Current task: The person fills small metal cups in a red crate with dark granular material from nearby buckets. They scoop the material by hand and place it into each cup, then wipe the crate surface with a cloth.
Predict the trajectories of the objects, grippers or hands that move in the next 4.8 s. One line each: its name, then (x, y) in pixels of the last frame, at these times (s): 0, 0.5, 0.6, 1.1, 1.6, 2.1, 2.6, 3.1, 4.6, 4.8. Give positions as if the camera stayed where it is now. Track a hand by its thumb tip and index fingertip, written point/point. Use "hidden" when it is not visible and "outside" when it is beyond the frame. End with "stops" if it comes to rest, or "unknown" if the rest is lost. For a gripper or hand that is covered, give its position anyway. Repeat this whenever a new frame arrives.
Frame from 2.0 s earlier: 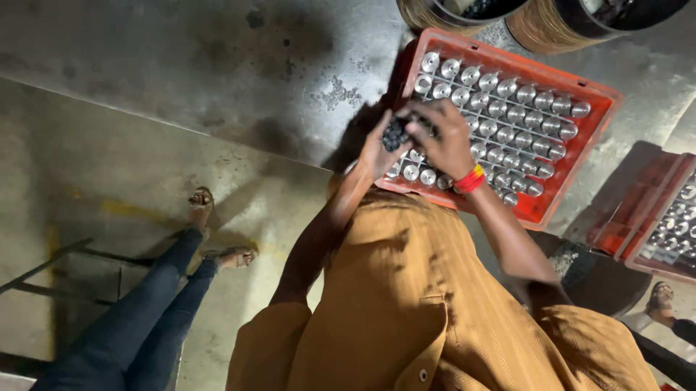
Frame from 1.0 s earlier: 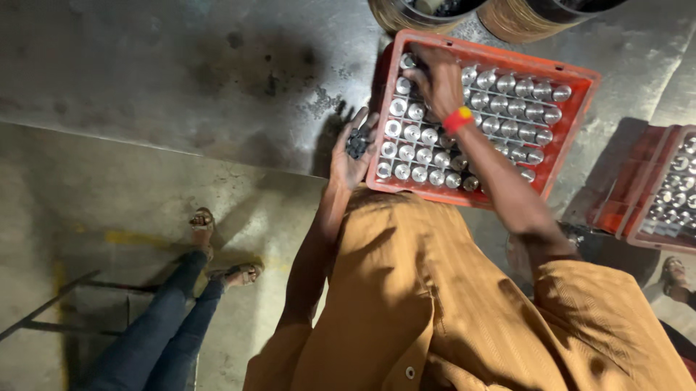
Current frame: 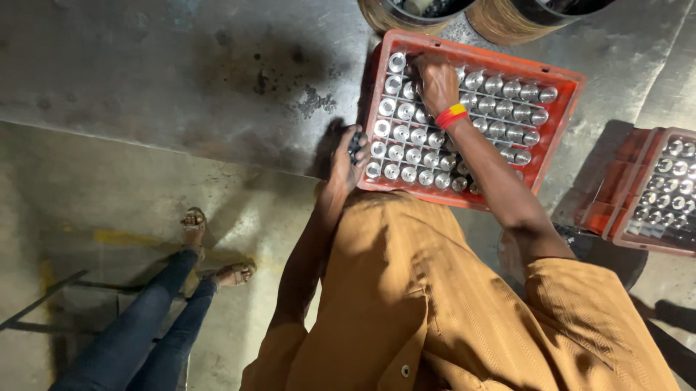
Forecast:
handful of small dark pellets: (355, 144) (379, 160) (372, 163) (362, 168) (349, 168) (373, 169) (364, 173) (380, 179) (366, 169) (389, 175)
left hand: (353, 125)/(362, 127) (381, 143)/(390, 134) (373, 143)/(384, 137) (363, 143)/(372, 139) (347, 146)/(355, 149) (373, 148)/(382, 140) (362, 151)/(367, 158) (386, 162)/(393, 152) (366, 155)/(377, 150) (387, 158)/(396, 152)
right hand: (412, 64)/(409, 57) (390, 140)/(387, 132) (406, 122)/(410, 112) (403, 99)/(413, 79) (409, 117)/(410, 111) (391, 147)/(392, 135) (400, 137)/(399, 129) (389, 171)/(389, 160) (386, 176)/(393, 164) (397, 173)/(400, 160)

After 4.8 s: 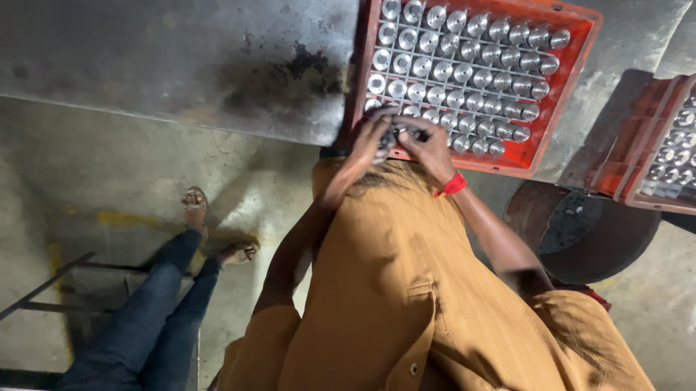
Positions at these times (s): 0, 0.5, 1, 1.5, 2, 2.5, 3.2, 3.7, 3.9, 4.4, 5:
handful of small dark pellets: (387, 139) (373, 136) (386, 140) (380, 137) (375, 133) (391, 115) (387, 110) (370, 125) (373, 116) (352, 128) (303, 142)
left hand: (385, 120)/(394, 114) (369, 116)/(375, 116) (387, 116)/(396, 113) (383, 113)/(388, 115) (374, 112)/(379, 112) (398, 102)/(398, 87) (393, 100)/(397, 96) (372, 98)/(376, 106) (377, 98)/(383, 94) (351, 105)/(358, 107) (297, 120)/(306, 120)
right hand: (396, 135)/(398, 122) (404, 131)/(407, 128) (417, 123)/(416, 113) (411, 123)/(411, 102) (421, 101)/(418, 90) (405, 104)/(402, 99) (404, 106)/(407, 86) (426, 40)/(425, 35) (423, 45)/(430, 27) (435, 22)/(436, 9) outside

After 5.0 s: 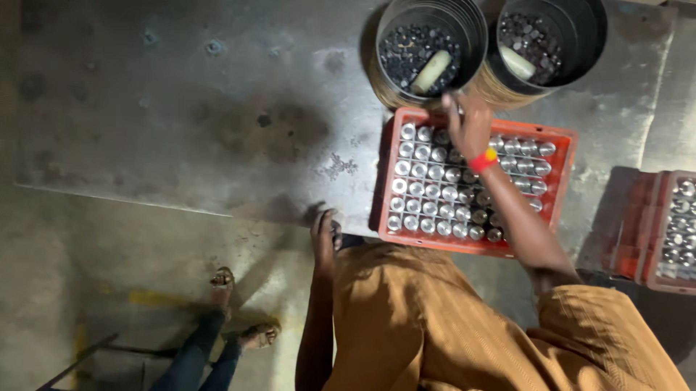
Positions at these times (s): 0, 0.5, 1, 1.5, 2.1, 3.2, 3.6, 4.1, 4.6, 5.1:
handful of small dark pellets: (335, 231) (309, 252) (316, 243) hidden hidden hidden hidden hidden hidden hidden
handful of small dark pellets: hidden hidden (417, 55) (443, 78) (428, 212) (428, 210) (410, 209) (411, 208) (416, 206) (424, 208)
left hand: (330, 213)/(337, 213) (301, 235)/(309, 233) (306, 225)/(315, 225) (354, 194)/(361, 188) (428, 182)/(443, 182) (429, 193)/(435, 186) (408, 191)/(414, 193) (408, 187)/(413, 192) (413, 185)/(421, 191) (424, 190)/(428, 189)
right hand: (440, 95)/(443, 90) (381, 95)/(366, 67) (397, 41)/(392, 41) (443, 41)/(434, 54) (431, 195)/(435, 192) (441, 187)/(437, 182) (461, 156)/(460, 145) (449, 158)/(447, 145) (454, 182)/(453, 175) (448, 187)/(445, 179)

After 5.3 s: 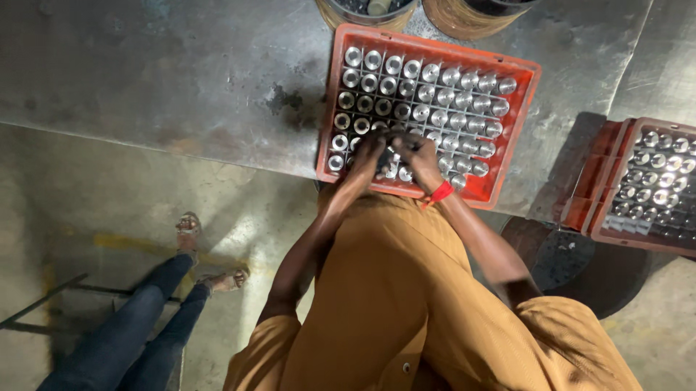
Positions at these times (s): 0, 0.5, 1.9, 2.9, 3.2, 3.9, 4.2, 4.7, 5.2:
handful of small dark pellets: (383, 159) (363, 162) (360, 161) (368, 166) (385, 164) (369, 171) (384, 170) (371, 164) (374, 153)
left hand: (384, 132)/(387, 123) (361, 140)/(368, 142) (358, 148)/(368, 150) (367, 147)/(370, 150) (392, 155)/(393, 157) (376, 152)/(381, 152) (390, 150)/(390, 160) (371, 141)/(375, 144) (372, 132)/(381, 139)
right hand: (395, 139)/(392, 137) (400, 139)/(393, 129) (393, 177)/(395, 169) (409, 163)/(409, 154) (402, 168)/(410, 150) (401, 183)/(407, 168) (408, 161)/(411, 155) (412, 143)/(413, 131) (425, 116)/(425, 110)

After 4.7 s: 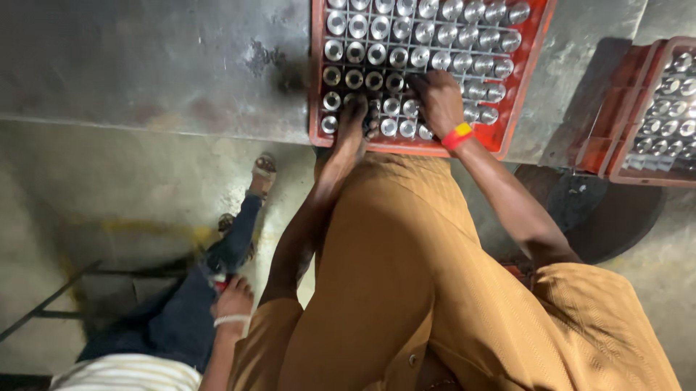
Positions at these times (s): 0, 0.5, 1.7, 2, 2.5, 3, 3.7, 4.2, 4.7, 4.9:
handful of small dark pellets: (369, 122) (372, 110) (372, 100) (372, 93) (373, 98) (379, 101) (390, 103) (378, 106) (396, 105) (389, 107)
left hand: (367, 97)/(372, 99) (368, 86)/(378, 93) (372, 72)/(380, 82) (369, 67)/(381, 72) (369, 68)/(376, 84) (372, 78)/(383, 78) (393, 80)/(394, 85) (370, 77)/(381, 80) (398, 97)/(399, 79) (390, 96)/(394, 88)
right hand: (412, 94)/(413, 80) (425, 61)/(425, 54) (420, 52)/(425, 28) (423, 40)/(425, 29) (422, 12)/outside (451, 17)/(452, 2) (413, 80)/(411, 67) (441, 39)/(437, 24) (442, 69)/(442, 55) (438, 69)/(431, 59)

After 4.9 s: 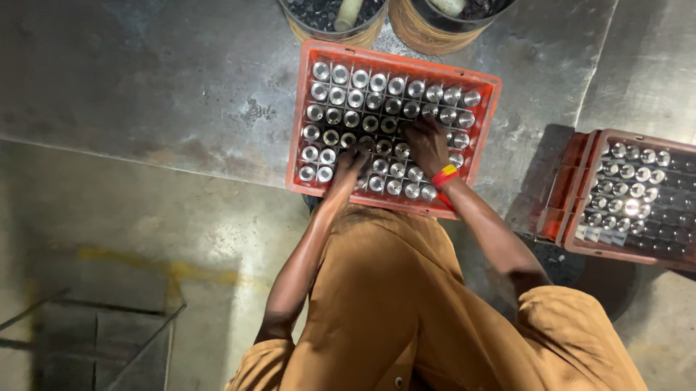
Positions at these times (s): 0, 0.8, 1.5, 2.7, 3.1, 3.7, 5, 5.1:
handful of small dark pellets: hidden hidden hidden hidden outside (417, 167) (382, 177) (380, 188)
left hand: (365, 154)/(370, 148) (323, 14)/(325, 0) outside outside outside (420, 142)/(422, 155) (393, 167)/(394, 156) (388, 170)/(393, 170)
right hand: (410, 136)/(403, 127) (446, 154)/(447, 140) (448, 158)/(452, 142) (443, 154)/(446, 142) (442, 154)/(442, 144) (435, 149)/(422, 147) (392, 176)/(391, 167) (396, 176)/(397, 168)

